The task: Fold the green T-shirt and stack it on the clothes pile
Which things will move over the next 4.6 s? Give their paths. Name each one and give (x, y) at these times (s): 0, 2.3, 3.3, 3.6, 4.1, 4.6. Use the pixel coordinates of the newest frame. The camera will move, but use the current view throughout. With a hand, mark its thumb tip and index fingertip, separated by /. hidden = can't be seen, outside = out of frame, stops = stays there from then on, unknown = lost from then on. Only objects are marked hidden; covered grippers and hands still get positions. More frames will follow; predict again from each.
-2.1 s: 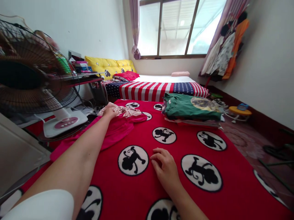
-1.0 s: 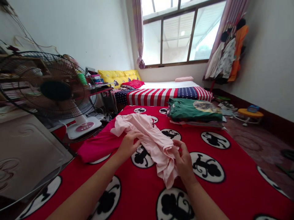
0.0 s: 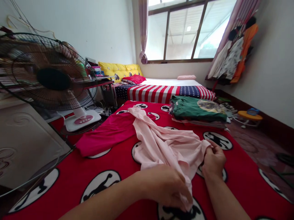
light pink T-shirt: (168, 147) (174, 146) (156, 158) (164, 154) (166, 159) (173, 138)
left hand: (188, 205)/(194, 197) (140, 126)/(136, 118) (155, 131)/(152, 123) (175, 186)/(193, 181) (164, 200)/(186, 169) (135, 121)/(135, 120)
right hand: (206, 143)/(207, 139) (220, 141)/(225, 139) (159, 184)/(153, 184) (185, 145)/(184, 138) (182, 153)/(182, 150) (218, 141)/(217, 144)

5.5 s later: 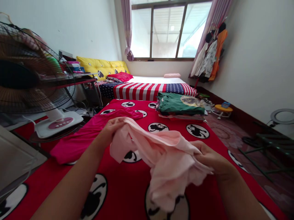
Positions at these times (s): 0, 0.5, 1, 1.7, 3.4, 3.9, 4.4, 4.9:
light pink T-shirt: (163, 156) (160, 163) (158, 167) (159, 163) (159, 158) (159, 158) (159, 156) (159, 159)
left hand: (125, 123)/(129, 121) (120, 116)/(122, 114) (151, 145)/(145, 131) (118, 124)/(117, 120) unknown
right hand: (188, 156)/(180, 155) (199, 129)/(196, 127) (185, 145)/(191, 141) (218, 136)/(219, 131) (187, 132)/(193, 123) (178, 144)/(177, 138) (180, 144)/(178, 139) (195, 168)/(189, 154)

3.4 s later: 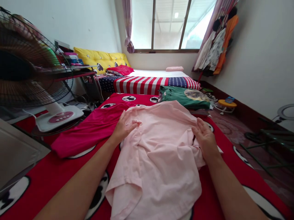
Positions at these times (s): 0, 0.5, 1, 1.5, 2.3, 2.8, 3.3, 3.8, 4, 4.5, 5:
light pink T-shirt: (161, 153) (161, 153) (161, 151) (162, 154) (167, 169) (163, 177) (167, 164) (169, 159) (168, 157) (168, 154) (168, 158)
right hand: (192, 127)/(198, 117) (181, 139)/(179, 133) (183, 139)/(181, 134) (199, 164)/(193, 150) outside/(280, 176) unknown

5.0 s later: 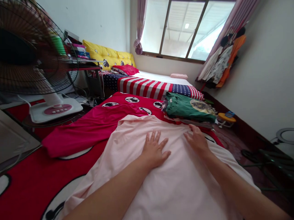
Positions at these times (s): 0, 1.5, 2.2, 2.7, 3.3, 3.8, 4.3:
light pink T-shirt: (168, 170) (161, 168) (161, 164) (160, 167) (155, 168) (157, 168) (153, 165)
left hand: (171, 152)/(168, 139) (153, 118)/(148, 112) (151, 117)/(152, 113) (161, 129)/(162, 124) (123, 131)/(124, 127) (129, 135)/(126, 132) (110, 98)/(109, 98)
right hand: (185, 133)/(189, 125) (168, 144)/(168, 136) stops

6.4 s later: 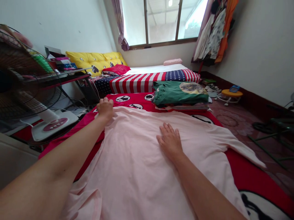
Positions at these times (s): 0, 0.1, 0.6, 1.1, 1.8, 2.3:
light pink T-shirt: (149, 156) (150, 156) (155, 158) (156, 153) (157, 150) (156, 153)
left hand: (113, 107)/(113, 104) (124, 107)/(127, 106) (157, 130)/(152, 121) (159, 130)/(151, 119) stops
right hand: (160, 135)/(160, 127) (160, 135)/(160, 126) (160, 135)/(160, 126) (162, 123)/(162, 119) (156, 116)/(152, 117) (141, 113)/(141, 114)

